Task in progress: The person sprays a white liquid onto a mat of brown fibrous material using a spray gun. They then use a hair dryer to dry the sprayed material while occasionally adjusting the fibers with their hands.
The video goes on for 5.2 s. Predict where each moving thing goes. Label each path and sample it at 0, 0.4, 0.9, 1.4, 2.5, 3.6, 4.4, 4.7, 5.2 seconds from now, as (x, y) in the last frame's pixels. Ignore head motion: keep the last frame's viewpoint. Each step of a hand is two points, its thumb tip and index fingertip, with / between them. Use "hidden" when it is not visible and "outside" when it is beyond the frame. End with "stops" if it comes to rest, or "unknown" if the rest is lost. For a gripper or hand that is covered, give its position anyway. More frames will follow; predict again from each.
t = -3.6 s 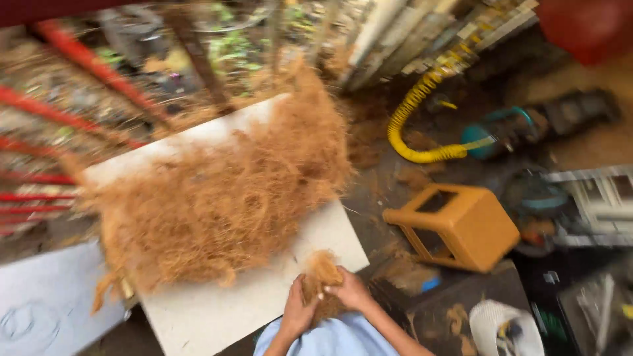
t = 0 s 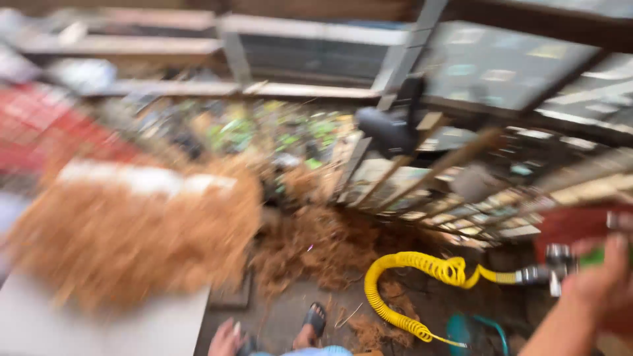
green spray gun with metal cup: (584, 259) (320, 267) (153, 280) (103, 333) outside (4, 249) (17, 268) (35, 241) (41, 249)
yellow coiled air hose: (381, 267) (311, 311) (237, 349) (198, 335) (67, 292) (85, 291) (108, 292) (121, 291) (115, 288)
left hand: (235, 321)/(231, 314) (174, 299)/(164, 308) (33, 304)/(26, 312) outside outside outside outside stops
right hand: (613, 236)/(598, 231) (309, 284)/(305, 278) (152, 305)/(163, 310) (84, 355)/(94, 348) outside outside (0, 283)/(16, 286) (15, 256)/(39, 257) (18, 266)/(40, 267)

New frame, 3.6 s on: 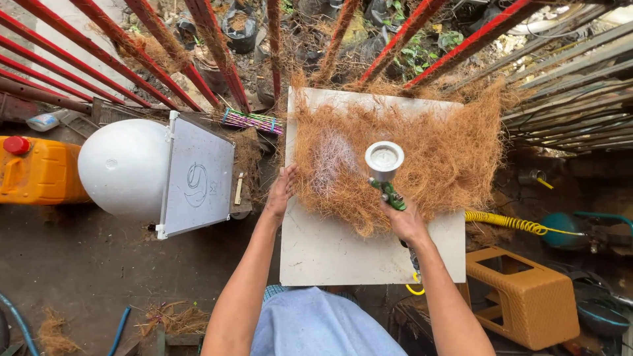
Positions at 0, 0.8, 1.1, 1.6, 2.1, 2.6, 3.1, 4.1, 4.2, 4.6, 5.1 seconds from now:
green spray gun with metal cup: (387, 188) (386, 205) (393, 179) (406, 186) (398, 258) (348, 236) (320, 216) (305, 180) (301, 194) (328, 230) (319, 209)
yellow coiled air hose: (492, 220) (503, 219) (501, 217) (500, 214) (499, 222) (489, 267) (446, 210) (433, 187) (440, 186) (480, 200) (491, 203)
left hand: (281, 166)/(295, 163) (288, 169)/(300, 168) (288, 169)/(300, 168) (285, 168)/(297, 166) (290, 218)/(288, 206) (307, 276)/(313, 265) (284, 189)/(288, 185) (285, 192)/(292, 187) (284, 191)/(291, 187) (275, 189)/(281, 182) (299, 216)/(294, 198)
right hand: (381, 202)/(385, 212) (384, 220)/(387, 222) (390, 194)/(393, 193) (400, 203)/(401, 202) (388, 269)/(385, 263) (339, 254)/(341, 254) (307, 231)/(307, 241) (294, 189)/(293, 196) (289, 202)/(292, 208) (314, 238)/(316, 243) (307, 210)/(315, 210)

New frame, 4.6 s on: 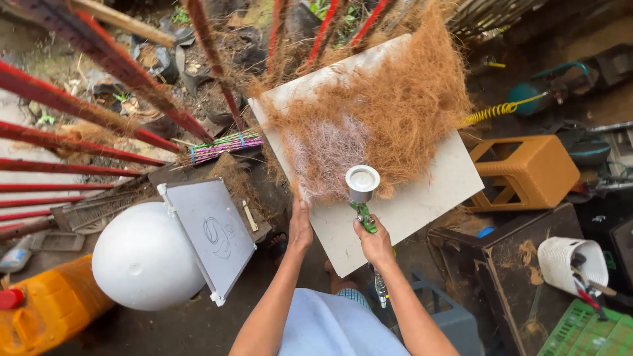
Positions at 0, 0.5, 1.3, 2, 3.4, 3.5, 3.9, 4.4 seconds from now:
green spray gun with metal cup: (363, 210) (350, 197) (353, 215) (353, 204) (421, 112) (410, 111) (362, 113) (418, 95)
yellow coiled air hose: (485, 115) (500, 113) (486, 117) (490, 115) (535, 133) (534, 133) (535, 122) (519, 118)
left hand: (301, 200)/(297, 190) (330, 210)/(314, 197) (331, 215)/(330, 193) (329, 228)/(325, 204) (344, 279)/(333, 273) (344, 276)/(333, 270) (328, 272)/(312, 266) (319, 266)/(304, 260)
right hand: (357, 223)/(358, 225) (343, 204)/(345, 199) (347, 228)/(346, 224) (348, 218)/(350, 217) (418, 128)/(427, 135) (410, 126)/(410, 130) (367, 133)/(364, 134) (412, 109)/(414, 119)

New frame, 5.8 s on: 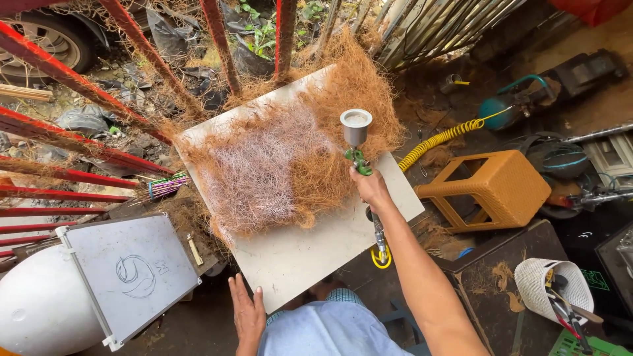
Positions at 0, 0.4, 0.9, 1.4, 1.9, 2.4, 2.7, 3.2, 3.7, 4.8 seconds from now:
green spray gun with metal cup: (357, 157) (331, 179) (351, 190) (343, 214) (344, 220) (350, 231) (357, 223) (382, 195) (379, 134) (381, 82)
yellow coiled air hose: (430, 143) (435, 145) (436, 150) (435, 151) (437, 151) (437, 153) (443, 150) (434, 140) (442, 125) (452, 104)
left hand: (258, 289)/(236, 274) (273, 293)/(250, 271) (274, 292)/(250, 271) (275, 292)/(250, 271) (276, 291)/(251, 270) (277, 291)/(251, 270) (279, 289)/(251, 270) (295, 270)/(265, 259) (302, 259)/(266, 253) (303, 258)/(265, 252)
right hand: (351, 168)/(355, 174) (328, 192)/(333, 205) (345, 202)/(345, 206) (338, 225)/(340, 233) (342, 232)/(342, 234) (347, 242)/(348, 245) (355, 234)/(357, 240) (385, 204)/(392, 206) (382, 146)/(383, 148) (378, 95)/(382, 105)

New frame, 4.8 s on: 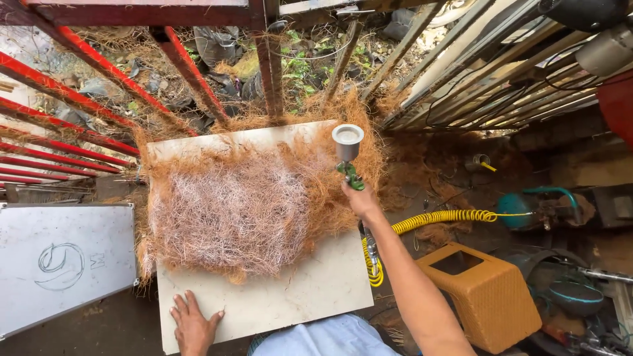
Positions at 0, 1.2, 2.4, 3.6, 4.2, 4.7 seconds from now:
green spray gun with metal cup: (348, 170) (375, 138) (338, 197) (399, 194) (393, 172) (351, 215)
yellow coiled air hose: (413, 222) (428, 209) (418, 220) (425, 217) (429, 216) (413, 224)
right hand: (341, 183)/(342, 194) (369, 151)/(371, 161) (336, 210)/(345, 222) (391, 203)/(396, 218) (385, 184)/(388, 196) (343, 227)/(349, 240)

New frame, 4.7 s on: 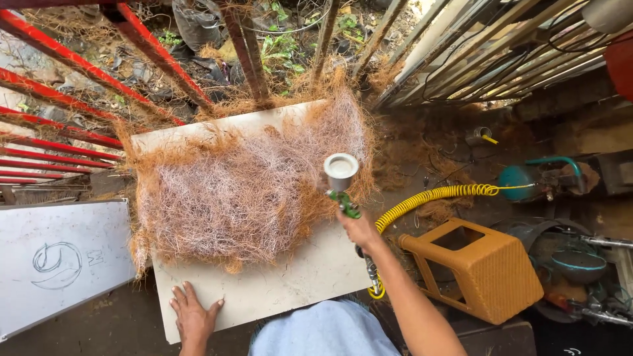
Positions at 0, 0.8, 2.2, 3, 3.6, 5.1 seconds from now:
green spray gun with metal cup: (343, 199) (393, 202) (324, 239) (256, 289) (221, 288) (393, 283)
yellow coiled air hose: (408, 205) (420, 203) (391, 227) (358, 274) (350, 306) (439, 256)
left hand: (220, 300)/(182, 282) (221, 299)/(183, 281) (220, 301)/(184, 284) (206, 330)/(185, 307) (213, 343)/(192, 319) (232, 312)/(218, 281)
right hand: (336, 211)/(342, 225) (383, 211)/(385, 225) (315, 249)/(318, 254) (249, 304)/(256, 302) (217, 306)/(223, 297) (379, 289)/(381, 307)

